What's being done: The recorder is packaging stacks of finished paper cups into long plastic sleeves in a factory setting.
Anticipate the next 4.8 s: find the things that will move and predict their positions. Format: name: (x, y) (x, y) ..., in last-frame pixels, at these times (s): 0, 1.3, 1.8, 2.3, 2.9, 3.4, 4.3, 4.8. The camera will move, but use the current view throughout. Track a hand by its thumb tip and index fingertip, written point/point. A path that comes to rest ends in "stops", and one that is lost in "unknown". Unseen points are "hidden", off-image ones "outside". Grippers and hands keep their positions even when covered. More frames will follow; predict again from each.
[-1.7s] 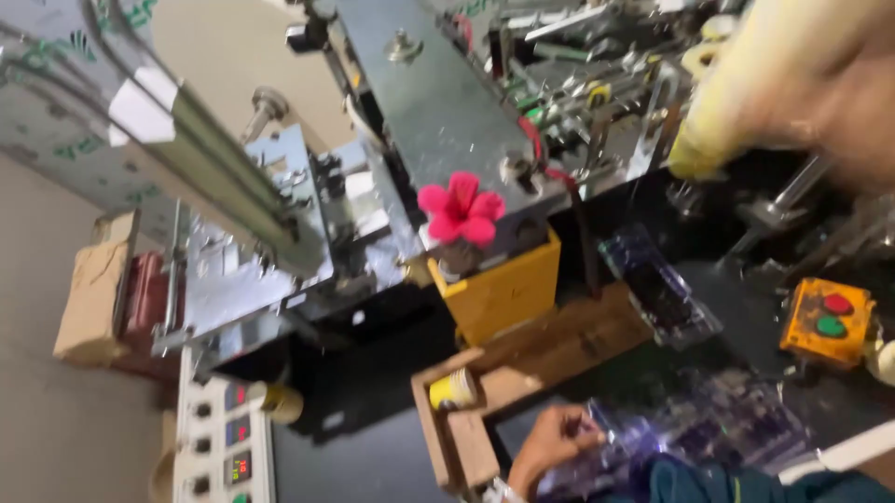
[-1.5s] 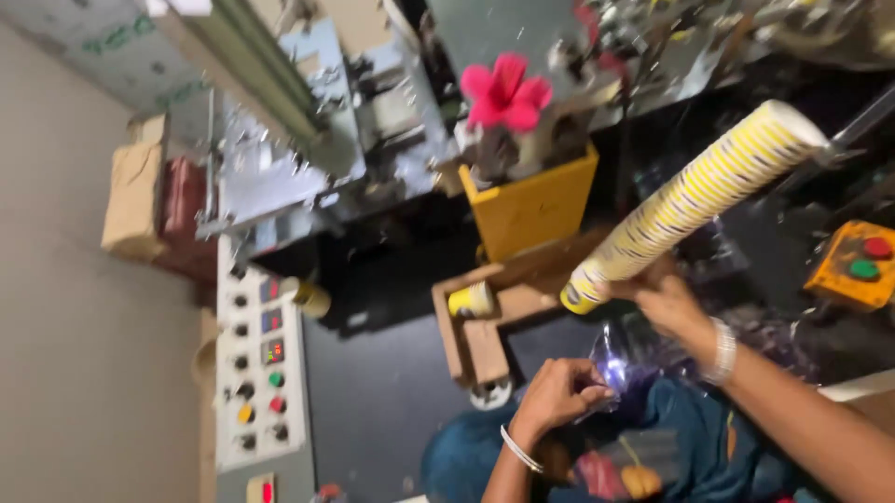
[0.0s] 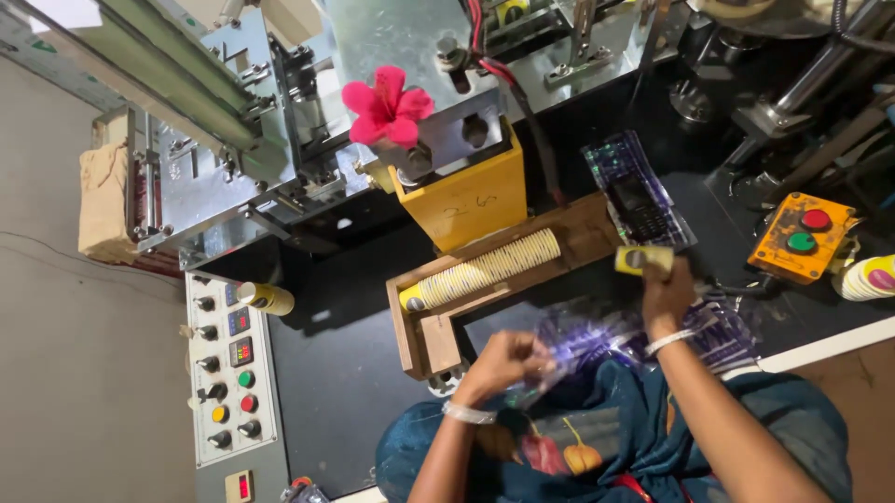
long stack of yellow paper cups: (482, 271) (593, 450) (585, 463) (598, 442) (572, 474) (601, 493) outside (854, 428)
short stack of yellow paper cups: (645, 260) (532, 326) stops
clear plastic sleeve with purple print: (566, 356) (509, 320) (513, 333) (598, 443) (580, 468) (618, 482) outside (847, 407)
left hand: (532, 346)/(529, 344) (486, 331)/(483, 325) (534, 389)/(537, 378) (591, 502)/(585, 491) (575, 448)/(557, 451) (571, 494)/(577, 485) outside (621, 289)/(635, 344)
right hand: (643, 259)/(652, 257) (582, 379)/(547, 383) (562, 358)/(553, 356) outside/(686, 495) (666, 458)/(640, 426) (761, 473)/(703, 461) outside/(826, 487) (799, 284)/(779, 266)

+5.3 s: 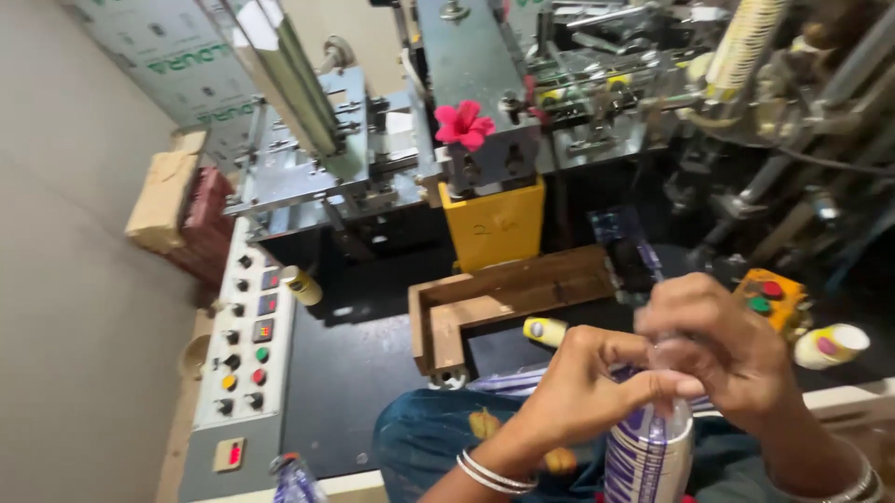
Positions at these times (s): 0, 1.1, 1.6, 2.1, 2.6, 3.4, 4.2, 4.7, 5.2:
long stack of yellow paper cups: (650, 447) (603, 460) (568, 446) (466, 462) (460, 454) hidden hidden hidden hidden
short stack of yellow paper cups: (545, 331) (545, 331) (545, 331) (563, 348) (475, 312) (457, 290) stops
clear plastic sleeve with purple print: (650, 440) (603, 460) (567, 442) (462, 459) (460, 454) hidden hidden hidden hidden
left hand: (687, 397)/(680, 396) (604, 406)/(600, 376) (531, 430)/(523, 421) (495, 485)/(473, 440) (478, 475)/(482, 445) outside (575, 394)/(577, 367) (627, 366)/(614, 358) (607, 367)/(601, 364)
right hand: (671, 384)/(659, 360) (647, 413)/(635, 373) (589, 444)/(599, 449) (569, 362)/(556, 331) (482, 339)/(505, 305) unknown

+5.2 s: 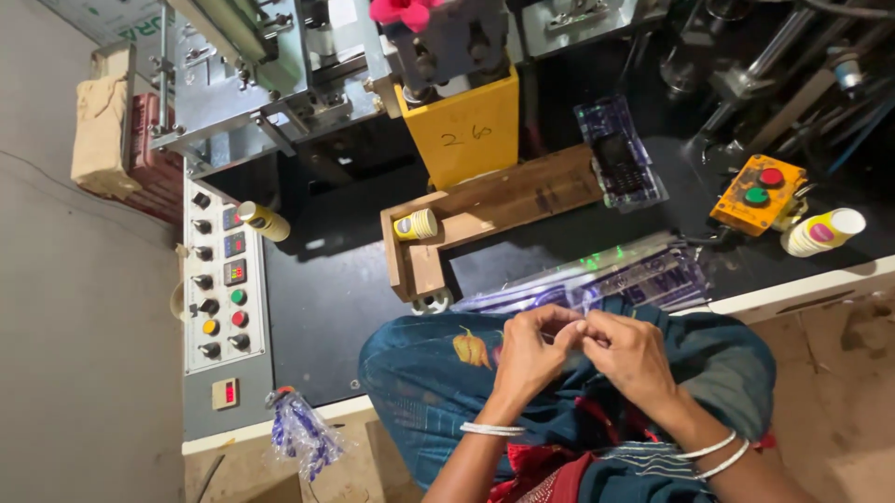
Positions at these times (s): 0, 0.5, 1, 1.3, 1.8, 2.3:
clear plastic sleeve with purple print: (585, 310) (570, 317) (558, 317) (554, 324) (556, 330) (549, 323)
left hand: (579, 321)/(572, 316) (569, 337)/(557, 327) (548, 320)/(549, 309) (542, 309)/(540, 303) (549, 332)/(553, 321) (519, 314)/(520, 316)
right hand: (585, 332)/(595, 332) (583, 319)/(578, 304) (570, 317)/(569, 306) (565, 308)/(564, 293) (567, 328)/(562, 314) (593, 314)/(591, 310)

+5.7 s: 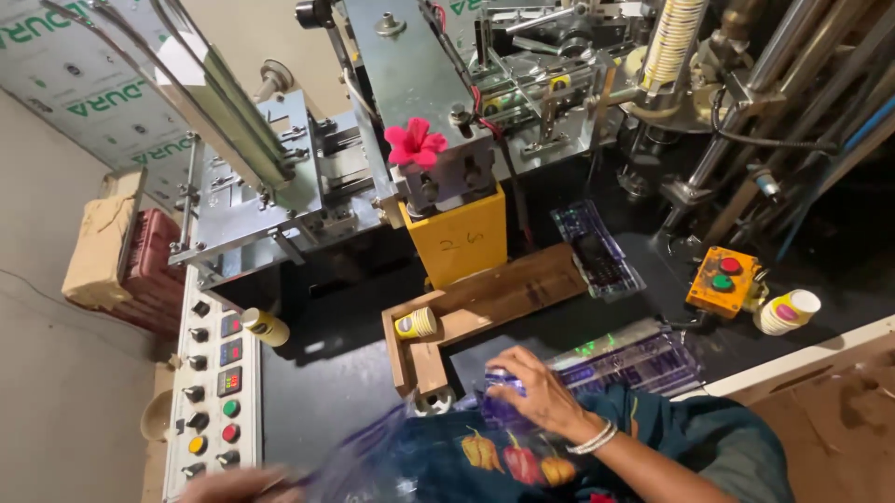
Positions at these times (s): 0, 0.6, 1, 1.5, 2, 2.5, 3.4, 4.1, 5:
clear plastic sleeve with purple print: (385, 447) (519, 346) (591, 361) (595, 415) (534, 483) (554, 484) (523, 449) (527, 428) (597, 438)
pile of flat purple-printed plastic sleeves: (608, 366) (608, 366) (608, 366) (608, 366) (586, 376) (592, 379) (583, 363) stops
right hand: (498, 382)/(499, 366) (664, 316)/(671, 309) (759, 362)/(755, 365) (693, 402)/(701, 391) (502, 408)/(495, 379) (510, 437)/(491, 381) (510, 433)/(516, 436) (532, 445)/(532, 412) (608, 409)/(612, 400)

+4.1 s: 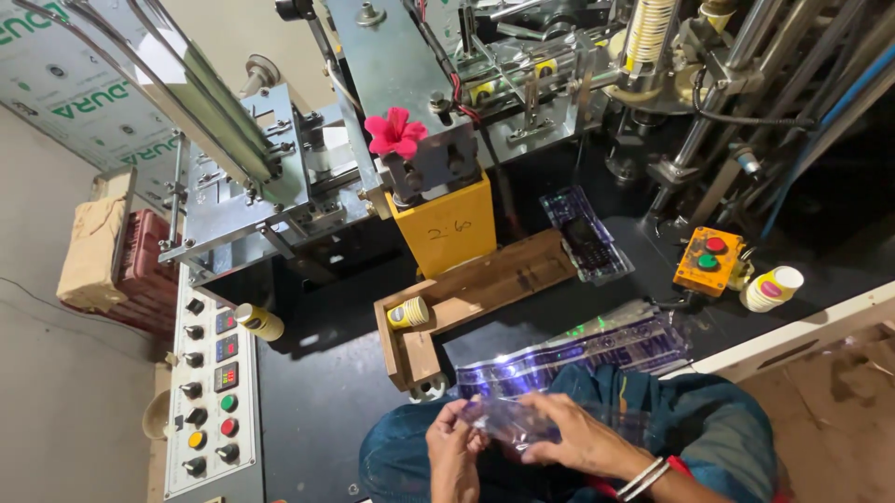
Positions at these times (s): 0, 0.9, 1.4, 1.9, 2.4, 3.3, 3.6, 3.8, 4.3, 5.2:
clear plastic sleeve with purple print: (524, 426) (595, 433) (598, 445) (600, 453) (566, 450) (579, 442) (583, 437) (583, 436) (568, 438) (580, 438)
pile of flat purple-printed plastic sleeves: (576, 358) (576, 358) (576, 358) (576, 358) (580, 369) (579, 361) (592, 359) (593, 360) (608, 348) (598, 353)
left hand: (471, 405)/(468, 406) (477, 461)/(466, 459) (495, 478)/(481, 471) (488, 436)/(482, 436) (484, 457)/(474, 457) (491, 387)/(484, 347) (501, 385)/(504, 361) (509, 397)/(501, 374) (501, 390)/(491, 373) (490, 389)/(472, 392)
right hand: (530, 445)/(529, 411) (605, 405)/(608, 395) (604, 416)/(605, 408) (614, 431)/(624, 428) (612, 371)/(633, 358) (677, 354)/(667, 347) (690, 344)/(684, 341) (683, 344)/(678, 335) (515, 378)/(512, 371) (516, 376)/(510, 358)

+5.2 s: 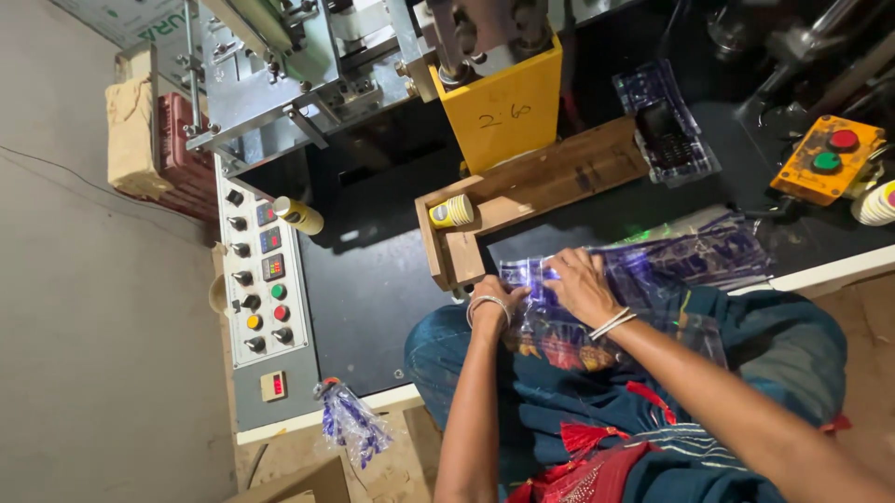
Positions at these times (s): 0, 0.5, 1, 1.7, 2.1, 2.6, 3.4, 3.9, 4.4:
clear plastic sleeve with purple print: (615, 342) (627, 337) (632, 334) (634, 325) stops
pile of flat purple-printed plastic sleeves: (650, 260) (654, 261) (661, 259) (671, 256) stops
left hand: (524, 291)/(504, 292) (508, 286)/(497, 285) (522, 283)/(515, 286) (541, 279)/(529, 279) (538, 278)/(540, 283) (538, 282)/(537, 286) (541, 287)/(539, 288) (533, 286)/(526, 290) (544, 285)/(549, 262)
right hand: (555, 280)/(550, 262) (553, 289)/(556, 290) (554, 271)/(560, 254) (547, 283)/(551, 285) (544, 286)/(548, 287) (548, 280)/(551, 280) (545, 281)/(550, 281) (565, 276)/(568, 273) (564, 281)/(565, 276)

